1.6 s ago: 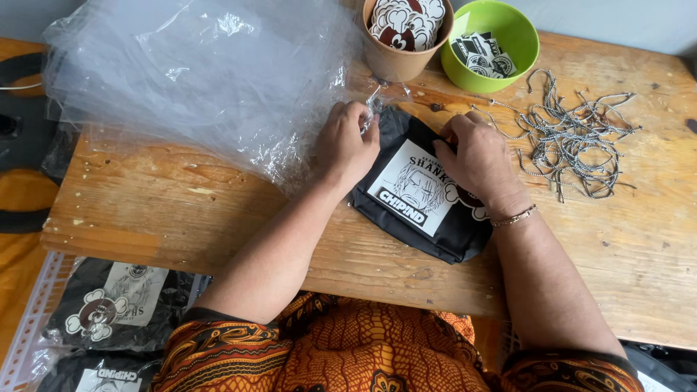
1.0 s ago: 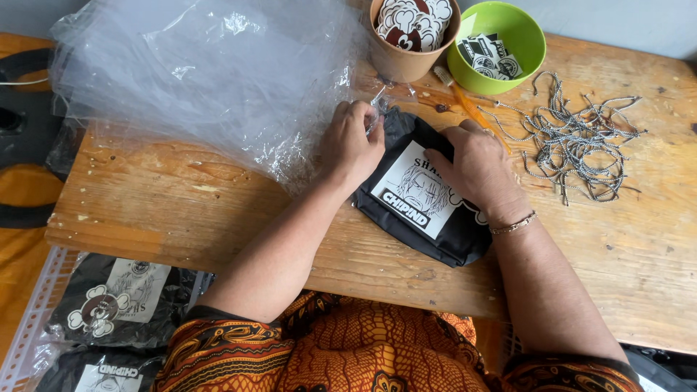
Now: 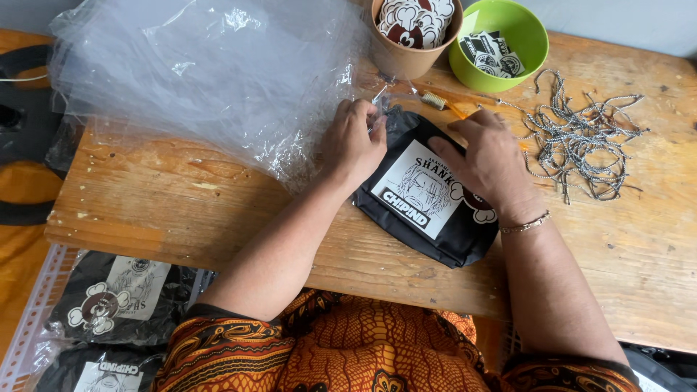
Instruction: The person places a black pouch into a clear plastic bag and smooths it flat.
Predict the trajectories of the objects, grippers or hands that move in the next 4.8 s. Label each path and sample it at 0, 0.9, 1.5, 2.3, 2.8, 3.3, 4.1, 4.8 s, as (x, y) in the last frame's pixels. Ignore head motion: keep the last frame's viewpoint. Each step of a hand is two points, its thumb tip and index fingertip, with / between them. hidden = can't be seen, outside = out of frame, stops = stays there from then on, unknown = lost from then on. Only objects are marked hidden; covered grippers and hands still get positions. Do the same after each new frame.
black pouch with white label and skull tag: (424, 191) (423, 195) (422, 199) (443, 198) (437, 200) (437, 203) (459, 188) (455, 173)
clear plastic bag: (298, 118) (302, 121) (300, 122) (300, 122) (309, 121) (309, 121) (310, 124) (308, 128)
left hand: (380, 123)/(375, 115) (386, 112)/(373, 118) (405, 116)/(376, 114) (416, 123)/(386, 145) (432, 155)/(418, 148) (430, 158)/(426, 147) (392, 146)/(379, 117) (413, 150)/(402, 128)
right hand: (436, 137)/(448, 129) (427, 151)/(428, 138) (422, 156)/(423, 141) (449, 155)/(448, 144) (436, 158)/(438, 144) (429, 168)/(432, 150) (471, 155)/(478, 151) (467, 132)/(480, 115)

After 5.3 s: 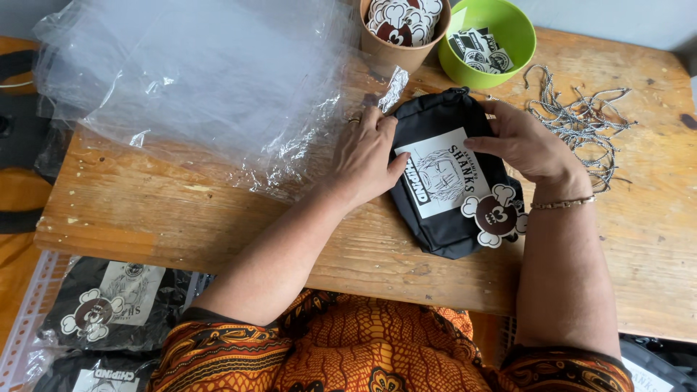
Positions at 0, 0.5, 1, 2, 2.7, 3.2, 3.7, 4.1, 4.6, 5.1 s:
black pouch with white label and skull tag: (449, 173) (447, 177) (441, 175) (439, 180) (439, 176) (446, 180) (460, 175) (465, 178) (469, 185) (470, 173)
clear plastic bag: (301, 127) (300, 131) (300, 131) (300, 131) (300, 131) (300, 131) (297, 129) (303, 126) (308, 128) (341, 137)
left hand: (408, 154)/(391, 128) (423, 144)/(416, 128) (468, 253)/(473, 225) (455, 212)/(469, 191) (453, 208)/(448, 151) (453, 189)/(451, 152) (350, 182)/(364, 160) (386, 125)/(383, 130) (394, 139)/(393, 137) (419, 150)/(417, 147)
right hand: (467, 143)/(458, 113) (461, 148)/(470, 113) (456, 144)/(465, 114) (456, 149)/(456, 122) (457, 144)/(455, 122) (456, 152)/(457, 127) (483, 146)/(475, 122) (490, 145)/(482, 120) (495, 147)/(482, 122) (493, 140)/(489, 121)

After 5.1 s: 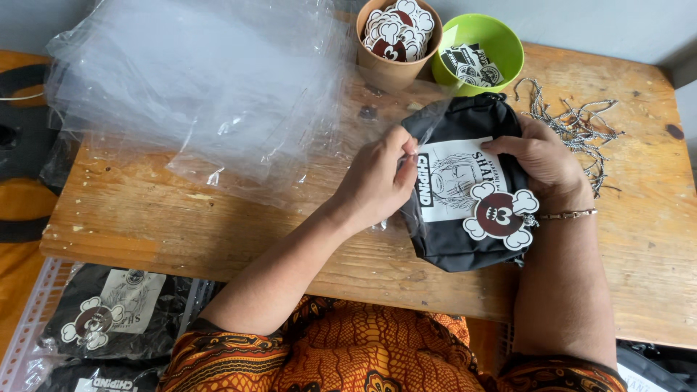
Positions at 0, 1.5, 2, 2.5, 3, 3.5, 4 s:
black pouch with white label and skull tag: (463, 181) (515, 173) (511, 177) (508, 178) (490, 183) (493, 184) (469, 194)
left hand: (413, 159)/(411, 156) (384, 166)/(384, 138) (408, 185)/(399, 168) (403, 188)/(395, 181) (398, 143)/(393, 153) (384, 128)/(394, 131) (411, 165)/(408, 165)
right hand: (484, 149)/(480, 131) (546, 144)/(542, 123) (540, 147)/(539, 125) (536, 147)/(533, 124) (518, 150)/(515, 129) (520, 151)/(512, 121) (484, 162)/(472, 136)

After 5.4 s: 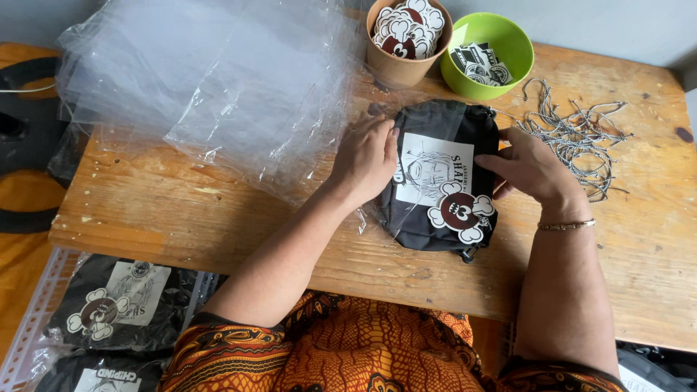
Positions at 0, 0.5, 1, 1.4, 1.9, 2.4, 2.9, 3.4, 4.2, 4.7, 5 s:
black pouch with white label and skull tag: (441, 175) (439, 174) (439, 174) (439, 174) (439, 174) (442, 175) (410, 160) (397, 157) (399, 157) (410, 154) (409, 152)
left hand: (396, 134)/(394, 126) (390, 136)/(392, 134) (392, 138)/(394, 137) (392, 138)/(398, 140) (403, 144)/(406, 142) (435, 163)/(421, 130) (440, 162)/(418, 130) (430, 180)/(403, 130) (414, 176)/(396, 130) (408, 209)/(376, 164) (397, 207)/(381, 177)
right hand: (480, 159)/(484, 149) (444, 182)/(441, 176) (416, 184)/(405, 177) (404, 185)/(405, 190) (408, 185)/(408, 179) (483, 164)/(495, 183) (452, 155)/(455, 153) (432, 169)/(437, 167) (433, 175)/(437, 166) (449, 169)/(450, 163) (449, 165)/(450, 160)

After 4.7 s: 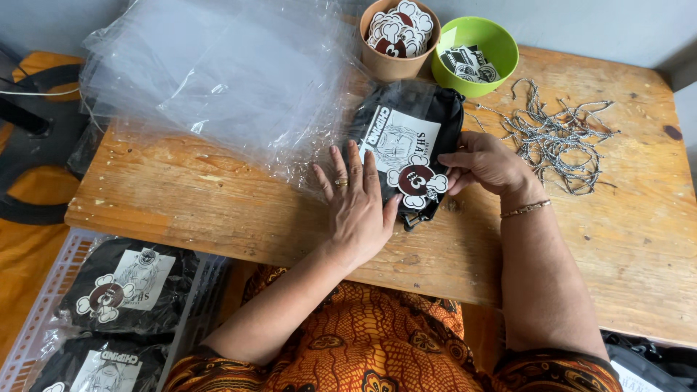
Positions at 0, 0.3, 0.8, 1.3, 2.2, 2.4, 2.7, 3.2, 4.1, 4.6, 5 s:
black pouch with white label and skull tag: (403, 148) (402, 146) (405, 147) (402, 147) (405, 143) (407, 143) (394, 145) (391, 143) (373, 140) stops
left hand: (398, 196)/(367, 154) (387, 195)/(373, 168) (378, 193)/(373, 186) (378, 191)/(368, 180) (377, 210)/(380, 191) (379, 200)/(378, 203) (380, 208)/(384, 204) (397, 217)/(400, 209) (425, 160)/(414, 105) (397, 137)/(414, 94) (395, 141)/(417, 93)
right hand: (440, 162)/(441, 157) (440, 159)/(442, 155) (445, 152)/(441, 147) (442, 155)/(437, 150) (447, 146)/(441, 143) (451, 144)/(442, 139) (437, 156)/(428, 148) (431, 151)/(427, 142) (423, 170)/(411, 141) (413, 154)/(407, 135) (416, 139)/(449, 108)

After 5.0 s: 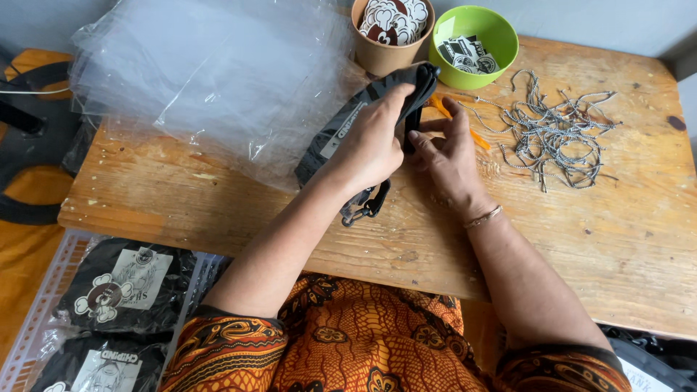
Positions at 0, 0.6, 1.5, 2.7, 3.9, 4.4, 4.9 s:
black pouch with white label and skull tag: (365, 137) (368, 153) (354, 161) (402, 166) (386, 165) stops
clear plastic bag: (329, 133) (332, 144) (327, 149) (371, 157) (360, 156) stops
left hand: (389, 137)/(410, 87) (415, 160)/(412, 106) (400, 151)/(409, 127) (422, 144)/(407, 119) (437, 115)/(433, 107) (433, 106)/(438, 105) (453, 111)/(428, 87)
right hand: (411, 134)/(444, 102) (413, 139)/(416, 137) (403, 166)/(409, 158) (464, 143)/(455, 158) (431, 147)/(439, 161) (441, 152)/(445, 162) (429, 151)/(435, 170)

